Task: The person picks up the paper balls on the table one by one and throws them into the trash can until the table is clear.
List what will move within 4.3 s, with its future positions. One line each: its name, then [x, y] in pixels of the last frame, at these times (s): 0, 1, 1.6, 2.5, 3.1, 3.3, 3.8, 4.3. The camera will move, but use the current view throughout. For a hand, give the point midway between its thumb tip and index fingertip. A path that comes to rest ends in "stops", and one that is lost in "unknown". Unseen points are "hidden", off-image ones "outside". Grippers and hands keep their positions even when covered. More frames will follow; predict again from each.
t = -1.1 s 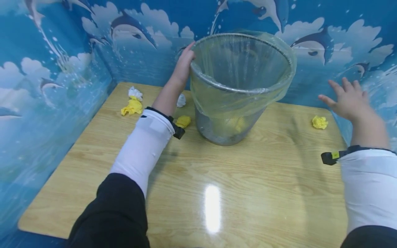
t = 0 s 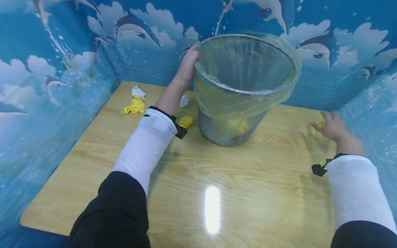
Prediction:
yellow crumpled paper ball: [321, 124] [319, 125] [318, 128] [318, 129] [320, 128] [322, 127] [331, 118] [339, 98]
right hand: [317, 114] [316, 120] [315, 127] [314, 129] [317, 129] [319, 127] [325, 116] [334, 97]

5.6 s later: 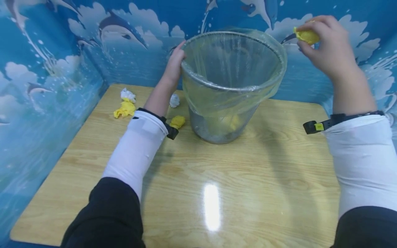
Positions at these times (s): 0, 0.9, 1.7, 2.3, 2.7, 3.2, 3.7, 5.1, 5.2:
yellow crumpled paper ball: [308, 37] [261, 40] [247, 48] [246, 50] [234, 87] hidden hidden hidden hidden
right hand: [301, 34] [253, 40] [240, 49] [240, 51] [240, 51] [244, 49] [252, 47] [280, 46] [281, 46]

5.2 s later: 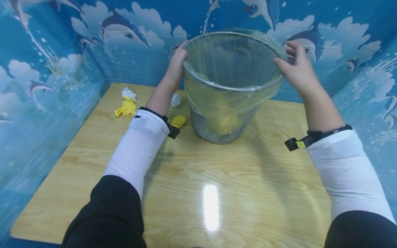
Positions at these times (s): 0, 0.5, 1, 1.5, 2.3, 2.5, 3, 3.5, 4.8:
left hand: [185, 45] [185, 45] [185, 45] [186, 45] [185, 43] [182, 41] [173, 45] [161, 61] [155, 116]
right hand: [283, 47] [277, 53] [271, 59] stops

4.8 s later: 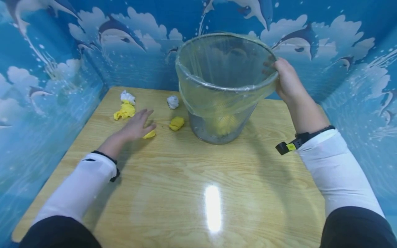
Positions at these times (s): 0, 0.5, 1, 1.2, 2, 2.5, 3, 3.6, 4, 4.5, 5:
yellow crumpled paper ball: [149, 134] [149, 134] [152, 133] [152, 134] [153, 134] [152, 133] [152, 132] [148, 118] [139, 94] [136, 64] [156, 39]
left hand: [153, 117] [157, 128] [157, 129] [158, 129] [158, 132] [155, 133] [154, 133] [150, 118] [144, 93] [142, 61] [163, 35]

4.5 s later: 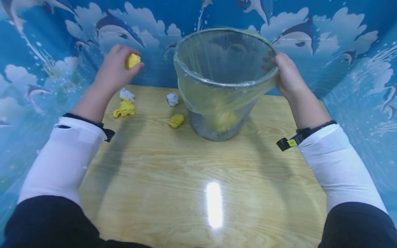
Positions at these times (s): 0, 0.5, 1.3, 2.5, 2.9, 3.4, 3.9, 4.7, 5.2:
yellow crumpled paper ball: [133, 61] [154, 35] [204, 35] [226, 59] [218, 78] hidden hidden hidden hidden
left hand: [140, 57] [160, 31] [211, 37] [233, 64] [232, 66] [228, 62] [215, 47] [169, 29] [153, 49]

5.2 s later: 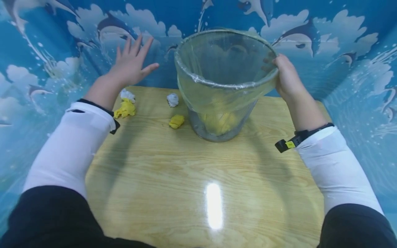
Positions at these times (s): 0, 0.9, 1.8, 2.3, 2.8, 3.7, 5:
left hand: [154, 50] [174, 101] [182, 116] unknown

